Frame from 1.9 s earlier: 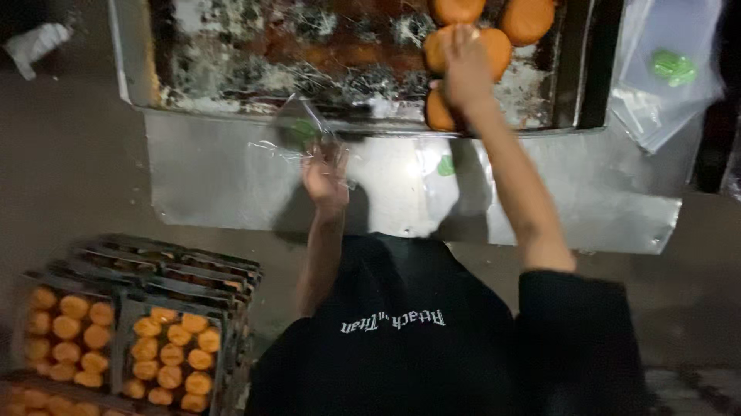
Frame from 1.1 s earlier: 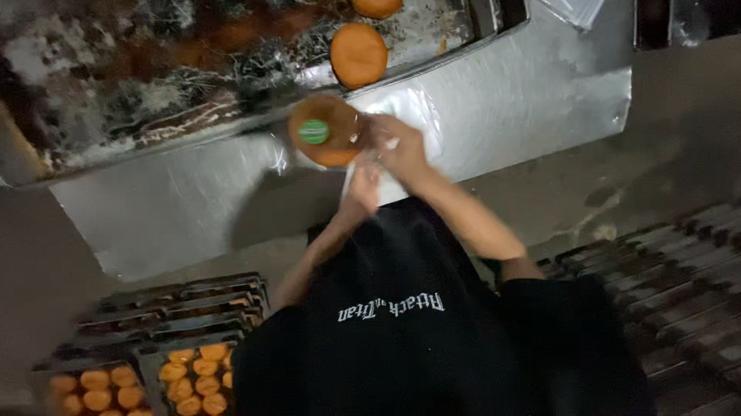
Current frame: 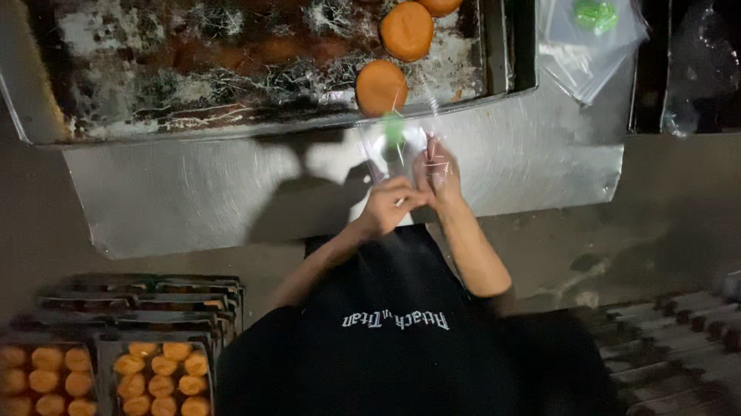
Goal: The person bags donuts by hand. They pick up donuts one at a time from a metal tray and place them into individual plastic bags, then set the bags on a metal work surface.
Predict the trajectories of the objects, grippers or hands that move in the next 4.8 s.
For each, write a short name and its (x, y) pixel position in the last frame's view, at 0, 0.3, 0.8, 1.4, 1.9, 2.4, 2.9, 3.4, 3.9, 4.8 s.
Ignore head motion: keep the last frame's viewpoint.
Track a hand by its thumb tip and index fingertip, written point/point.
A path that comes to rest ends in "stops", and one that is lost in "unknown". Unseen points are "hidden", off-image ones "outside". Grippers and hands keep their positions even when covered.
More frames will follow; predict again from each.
round golden donut: (381, 88) (381, 88) (297, 155) (416, 107) hidden hidden hidden hidden hidden hidden
round golden donut: (440, 5) (440, 5) (440, 5) (440, 5) (440, 5) (440, 5) (440, 5) (440, 5) (424, 48) hidden
clear plastic bag with green sticker: (399, 144) (279, 147) (240, 149) (421, 111) hidden hidden hidden hidden hidden hidden
clear plastic bag with green sticker: hidden hidden (396, 161) (396, 161) (387, 189) (385, 182) (408, 150) (298, 153) (260, 166) hidden
left hand: (417, 198)/(420, 191) (292, 154)/(301, 144) (250, 156)/(237, 126) (396, 192)/(394, 175) (388, 208)/(393, 200) (409, 196)/(406, 185) (444, 163)/(442, 149) (306, 157)/(301, 150) (267, 170)/(260, 151) (399, 204)/(396, 196)
right hand: (432, 151)/(416, 150) (368, 128)/(380, 106) (309, 168)/(304, 152) (427, 107)/(432, 99) (384, 209)/(385, 203) (416, 198)/(421, 208) (429, 161)/(428, 141) outside (413, 77)/(425, 44) (428, 110)/(450, 75)

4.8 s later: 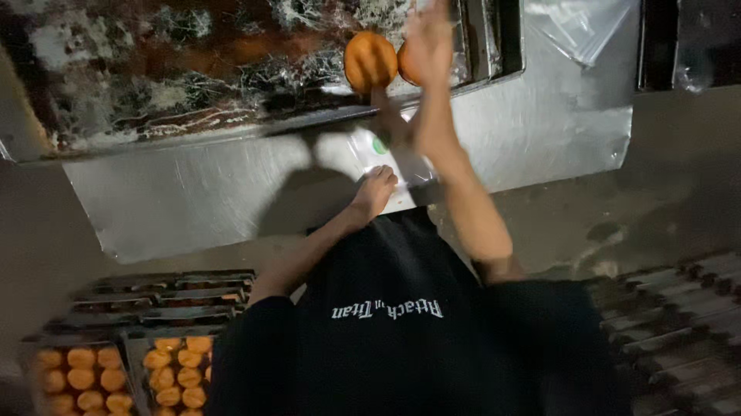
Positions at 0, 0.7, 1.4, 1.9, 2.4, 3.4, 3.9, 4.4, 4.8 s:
round golden donut: (416, 61) (416, 61) (407, 62) (282, 145) hidden hidden hidden hidden hidden
round golden donut: (369, 61) (369, 61) (369, 61) (369, 61) (369, 61) (369, 61) (369, 61) (278, 177) (333, 165)
clear plastic bag with green sticker: (388, 158) (400, 153) (185, 155) (251, 131) hidden hidden hidden hidden hidden
clear plastic bag with green sticker: hidden hidden (389, 153) (389, 153) (390, 156) (392, 164) (274, 168) (193, 183) (275, 115)
left hand: (397, 194)/(393, 186) (421, 183)/(421, 185) (192, 171)/(189, 151) (286, 162)/(299, 139) (393, 180)/(399, 178) (392, 189)/(394, 185) (279, 175)/(276, 154) (193, 197)/(177, 176) (303, 168)/(294, 131)
right hand: (403, 99)/(423, 59) (428, 168)/(412, 155) (401, 74)/(410, 40) (304, 182)/(329, 138) (382, 129)/(401, 97) (402, 183)/(408, 179) (316, 178)/(315, 148) (281, 173)/(274, 156) (325, 178)/(326, 167)

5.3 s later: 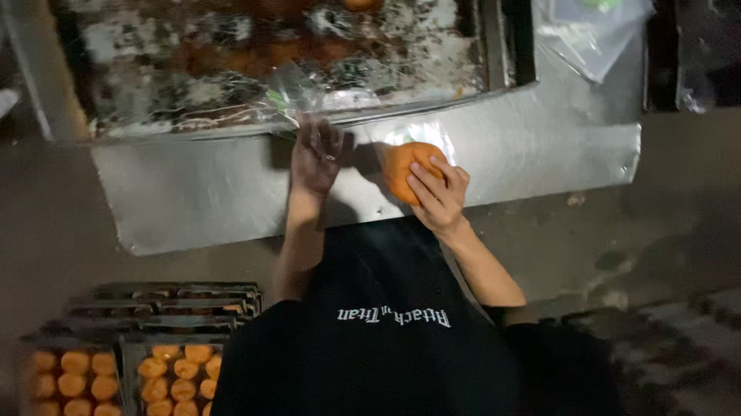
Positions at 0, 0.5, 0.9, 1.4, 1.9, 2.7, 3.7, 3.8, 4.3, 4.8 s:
round golden donut: (413, 172) (377, 148) (374, 145) (398, 132) hidden hidden hidden hidden hidden hidden
round golden donut: (359, 3) (359, 3) (359, 3) (359, 3) (359, 3) hidden (335, 13) (320, 28) (309, 113) hidden
clear plastic bag with green sticker: (295, 104) (294, 117) (307, 115) (401, 140) hidden hidden hidden hidden hidden hidden
clear plastic bag with green sticker: hidden hidden hidden hidden (400, 165) (415, 176) (166, 159) (167, 162) (305, 108) hidden
left hand: (302, 120)/(317, 124) (307, 148)/(323, 147) (354, 158)/(351, 124) (414, 184)/(413, 175) (422, 182)/(421, 179) (423, 198)/(421, 192) (177, 153)/(170, 145) (174, 155)/(168, 149) (330, 147)/(347, 144) (418, 181)/(419, 181)
right hand: (407, 185)/(410, 173) (370, 177)/(363, 172) (368, 180)/(372, 158) (421, 154)/(429, 128) (423, 210)/(419, 200) (432, 205)/(437, 210) (319, 39)/(331, 27) (319, 39)/(331, 27) (342, 168)/(349, 144) (417, 145)/(418, 132)

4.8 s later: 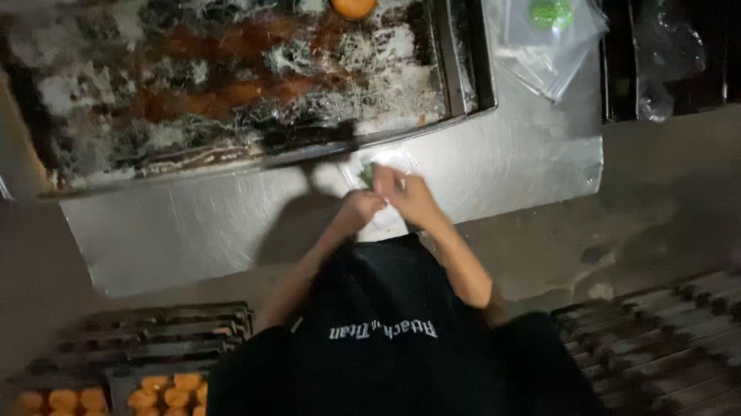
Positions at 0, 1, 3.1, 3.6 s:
clear plastic bag with green sticker: (377, 188) (189, 209) hidden hidden
large worn metal tray: (237, 69) (237, 69) (244, 92) (283, 91)
left hand: (385, 206)/(386, 206) (212, 210)/(200, 201) (267, 158)/(277, 171) (321, 165)/(312, 160)
right hand: (373, 182)/(375, 166) (308, 64)/(334, 28) unknown

